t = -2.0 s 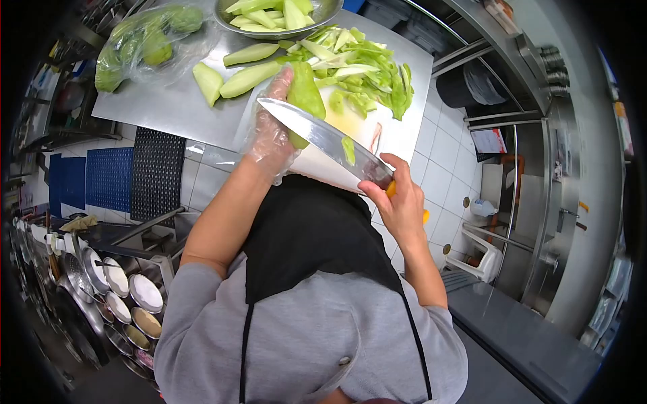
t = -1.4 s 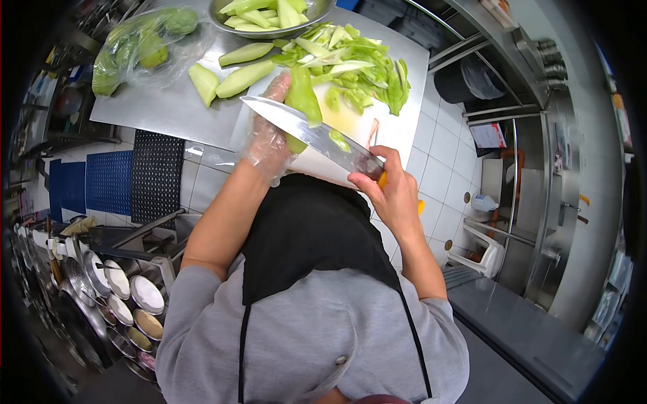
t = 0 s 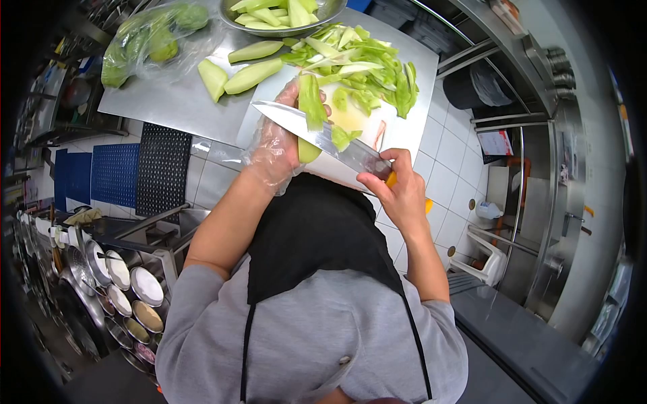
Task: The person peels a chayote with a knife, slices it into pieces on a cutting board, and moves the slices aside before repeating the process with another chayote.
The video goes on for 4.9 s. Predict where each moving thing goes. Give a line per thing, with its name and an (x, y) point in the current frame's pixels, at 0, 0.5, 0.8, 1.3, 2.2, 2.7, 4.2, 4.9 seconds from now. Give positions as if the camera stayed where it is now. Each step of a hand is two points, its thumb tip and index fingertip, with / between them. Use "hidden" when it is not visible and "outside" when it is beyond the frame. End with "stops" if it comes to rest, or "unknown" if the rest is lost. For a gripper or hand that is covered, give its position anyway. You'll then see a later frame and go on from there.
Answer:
chef's knife with orange handle: (330, 140) (347, 119) (348, 140) (345, 149) (355, 121) (346, 149) (344, 150) (343, 143)
green chayote wedge: (310, 116) (313, 129) (312, 123) (304, 111) (318, 136) (300, 116) (296, 112) (298, 123)
left hand: (294, 82)/(314, 83) (298, 99)/(318, 100) (292, 91)/(313, 91) (285, 79)/(311, 74) (306, 101)/(325, 103) (285, 85)/(302, 82) (280, 82)/(292, 75) (284, 85)/(296, 79)
right hand: (358, 176)/(386, 159) (369, 158)/(395, 148) (375, 179)/(397, 166) (375, 188)/(399, 173) (374, 155)/(399, 148) (377, 186)/(394, 177) (373, 188)/(393, 178) (371, 177)/(391, 169)

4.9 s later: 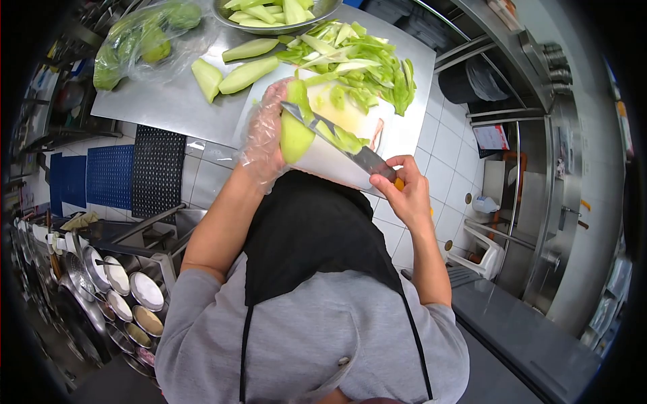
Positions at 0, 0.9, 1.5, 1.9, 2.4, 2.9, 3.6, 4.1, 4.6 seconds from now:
chef's knife with orange handle: (342, 142) (347, 149) (355, 117) (357, 137) (350, 151) (375, 125) (366, 137) (387, 135) (379, 139)
green chayote wedge: (296, 123) (294, 115) (304, 130) (305, 122) (304, 119) (311, 133) (295, 115) (307, 63) (278, 5)
left hand: (281, 84)/(293, 78) (282, 84)/(290, 80) (295, 91)/(309, 93) (287, 89)/(308, 88) (290, 86)/(305, 81) (297, 102)/(313, 101) (294, 96)/(298, 92) (334, 68)/(317, 34) outside
right hand: (370, 177)/(390, 167) (379, 181)/(395, 173) (378, 151)/(391, 153) (383, 174)/(397, 168) (379, 186)/(399, 174) (382, 156)/(406, 149) (388, 175)/(399, 172) (400, 175)/(407, 175) (394, 177)/(400, 178)

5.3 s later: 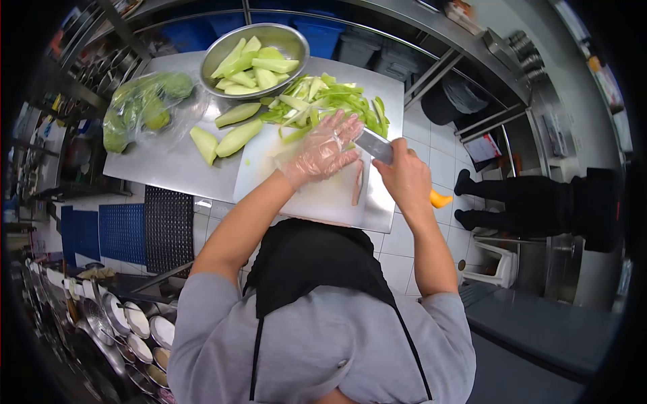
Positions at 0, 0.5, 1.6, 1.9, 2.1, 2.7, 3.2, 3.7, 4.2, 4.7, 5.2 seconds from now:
chef's knife with orange handle: (374, 144) (390, 166) (363, 173) (337, 179) (285, 177) (290, 183) (292, 181) (296, 181) (290, 165) (290, 159) (298, 136)
green chayote wedge: (239, 137) (239, 137) (246, 146) (258, 151) (265, 151) (269, 153) (272, 149) (278, 151) (289, 166) (288, 174) (295, 179)
left hand: (355, 155)/(358, 125) (286, 131)/(288, 124) (246, 121)/(246, 120) (248, 130)/(258, 135) (255, 125)/(267, 135) (256, 126)/(265, 141) (254, 128)/(267, 130) (260, 127)/(279, 116) (279, 143)/(290, 137) (284, 147)/(295, 143) (293, 160)/(306, 158)
right hand: (377, 163)/(396, 149) (402, 208)/(416, 204) (370, 207)/(378, 192) (337, 198)/(341, 182) (314, 210)/(327, 182) (318, 219)/(342, 185) (319, 216)/(341, 186) (323, 216)/(342, 186) (316, 199)/(340, 173) (317, 195)/(338, 173) (318, 172)/(341, 154)

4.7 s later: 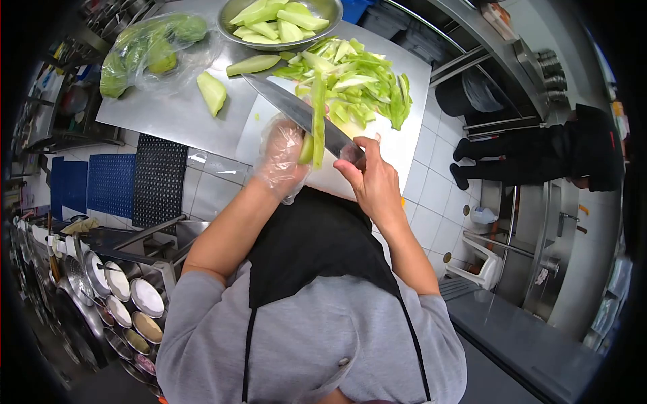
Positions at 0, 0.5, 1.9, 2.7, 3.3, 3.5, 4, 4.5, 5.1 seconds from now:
chef's knife with orange handle: (310, 119) (323, 96) (341, 135) (316, 140) (316, 143) (318, 140) (318, 153) (323, 145) (317, 124)
green chayote wedge: (310, 134) (319, 141) (302, 109) (306, 103) (315, 108) (317, 109) (313, 107) (302, 97) (312, 124)
left hand: (306, 104)/(318, 103) (317, 120)/(330, 120) (287, 79)/(307, 83) (284, 80)/(302, 83) (300, 82)/(323, 87) (300, 82)/(322, 86) (295, 82)/(322, 83) (276, 72)/(305, 71) (292, 91)/(317, 85)
right hand: (335, 163)/(360, 143) (339, 138)/(364, 124) (362, 183)/(381, 163) (343, 185)/(367, 167) (344, 184)/(365, 167) (345, 182)/(365, 164) (347, 192)/(369, 171) (351, 193)/(374, 173) (343, 171)/(366, 151)

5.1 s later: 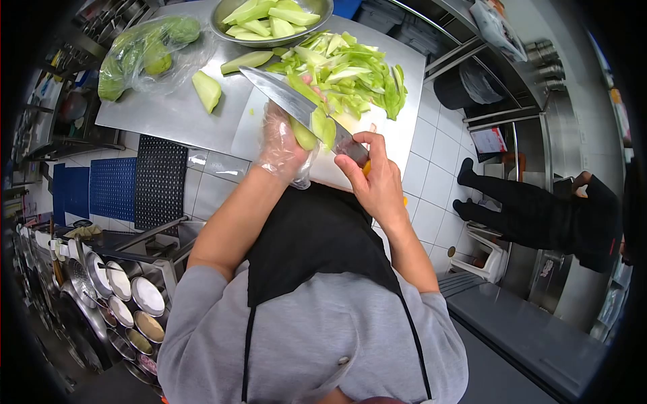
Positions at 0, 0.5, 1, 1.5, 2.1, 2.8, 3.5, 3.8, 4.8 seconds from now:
chef's knife with orange handle: (308, 114) (315, 132) (317, 125) (328, 82) (319, 117) (313, 138) (316, 116) (311, 150) (316, 142)
green chayote wedge: (304, 114) (298, 102) (305, 109) (324, 137) (294, 115) (298, 102) (304, 128) (285, 103) (289, 108)
left hand: (282, 83)/(308, 77) (274, 82)/(290, 76) (283, 84)/(286, 84) (315, 105)/(328, 99) (275, 87)/(295, 80) (274, 80)/(295, 75) (286, 95)/(307, 89) (259, 81)/(282, 78) (266, 80)/(289, 77)
right hand: (337, 159)/(359, 139) (342, 171)/(366, 148) (344, 165)/(370, 144) (353, 130)/(367, 122) (353, 164)/(368, 143) (342, 179)/(366, 156) (347, 157)/(369, 142) (345, 188)/(367, 169) (350, 183)/(373, 164)

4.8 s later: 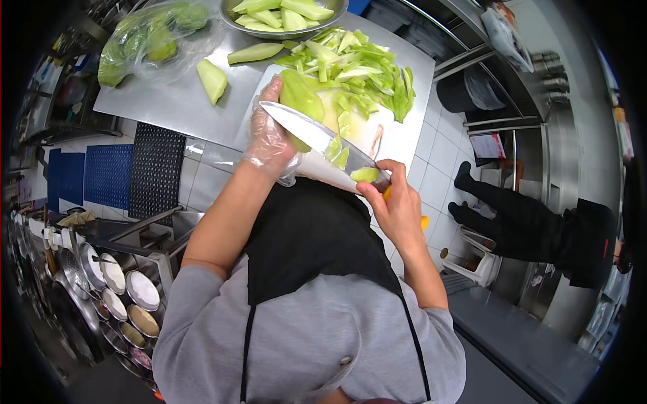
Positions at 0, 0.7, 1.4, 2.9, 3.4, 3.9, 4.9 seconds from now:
chef's knife with orange handle: (326, 141) (313, 147) (318, 148) (325, 146) (323, 141) (332, 111) (335, 141)
green chayote wedge: (300, 105) (307, 116) (310, 125) (303, 107) (308, 113) (322, 146) (310, 134)
left hand: (279, 75)/(301, 73) (280, 84)/(306, 80) (288, 89)/(302, 85) (278, 84)/(302, 75) (285, 87)/(310, 83) (306, 102)/(337, 104) (295, 92)/(321, 89)
right hand: (358, 186)/(382, 167) (351, 189)/(375, 167) (352, 190)/(376, 169) (357, 191)/(380, 172) (356, 183)/(378, 168) (361, 154)/(382, 144) (365, 181)/(386, 170)

